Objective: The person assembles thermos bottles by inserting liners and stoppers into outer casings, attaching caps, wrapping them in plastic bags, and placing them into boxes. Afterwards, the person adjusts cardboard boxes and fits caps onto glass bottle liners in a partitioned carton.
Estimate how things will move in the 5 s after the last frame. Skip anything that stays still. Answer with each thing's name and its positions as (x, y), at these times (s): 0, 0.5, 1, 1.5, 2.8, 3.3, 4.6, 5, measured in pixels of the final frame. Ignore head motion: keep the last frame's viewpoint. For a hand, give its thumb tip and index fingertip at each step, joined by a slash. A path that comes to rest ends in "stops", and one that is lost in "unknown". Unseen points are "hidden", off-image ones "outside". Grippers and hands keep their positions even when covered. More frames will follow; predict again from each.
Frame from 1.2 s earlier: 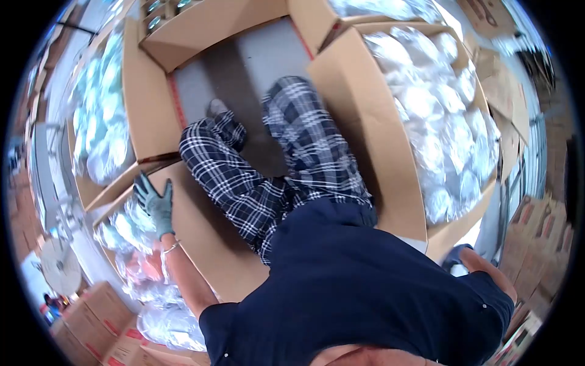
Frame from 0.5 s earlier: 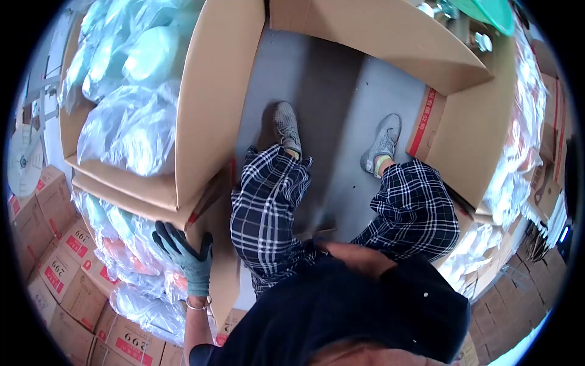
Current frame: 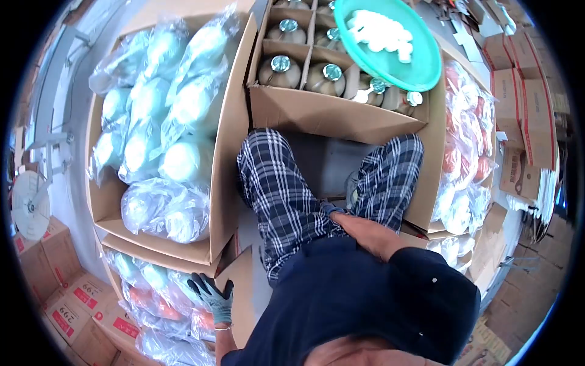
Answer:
green plastic basin: (388, 38) (388, 38) outside outside stops
white plastic cap: hidden hidden hidden hidden (298, 11) hidden (289, 22) (289, 22)
white plastic cap: hidden hidden hidden hidden (356, 37) hidden (337, 34) (337, 34)
white plastic cap: hidden hidden hidden (399, 32) (413, 62) stops
left hand: (230, 282)/(202, 274) (285, 205)/(276, 187) (366, 101)/(360, 91) (342, 78)/(329, 64) (302, 20)/(291, 3) (301, 27)/(285, 6) (291, 59)/(275, 43) (304, 43)/(301, 34)
right hand: (310, 214)/(314, 211) (416, 123)/(414, 106) (405, 24)/(396, 20) (383, 50)/(379, 39) (356, 44)/(357, 21) (317, 37)/(324, 23) (389, 77)/(386, 64) (383, 92)/(383, 70)

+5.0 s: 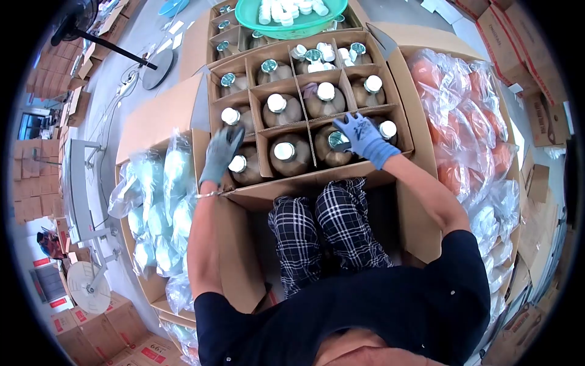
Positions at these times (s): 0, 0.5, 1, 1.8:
white plastic cap: (344, 131) (341, 139) (337, 147) (337, 147)
white plastic cap: (345, 55) (345, 55) (344, 54) (359, 45)
left hand: (245, 136)/(241, 125) (329, 60)/(310, 51) (266, 53)/(271, 55) (299, 54)/(301, 45)
right hand: (344, 146)/(336, 121) (326, 156)/(319, 139) (346, 59)/(339, 40) (326, 61)/(320, 45)

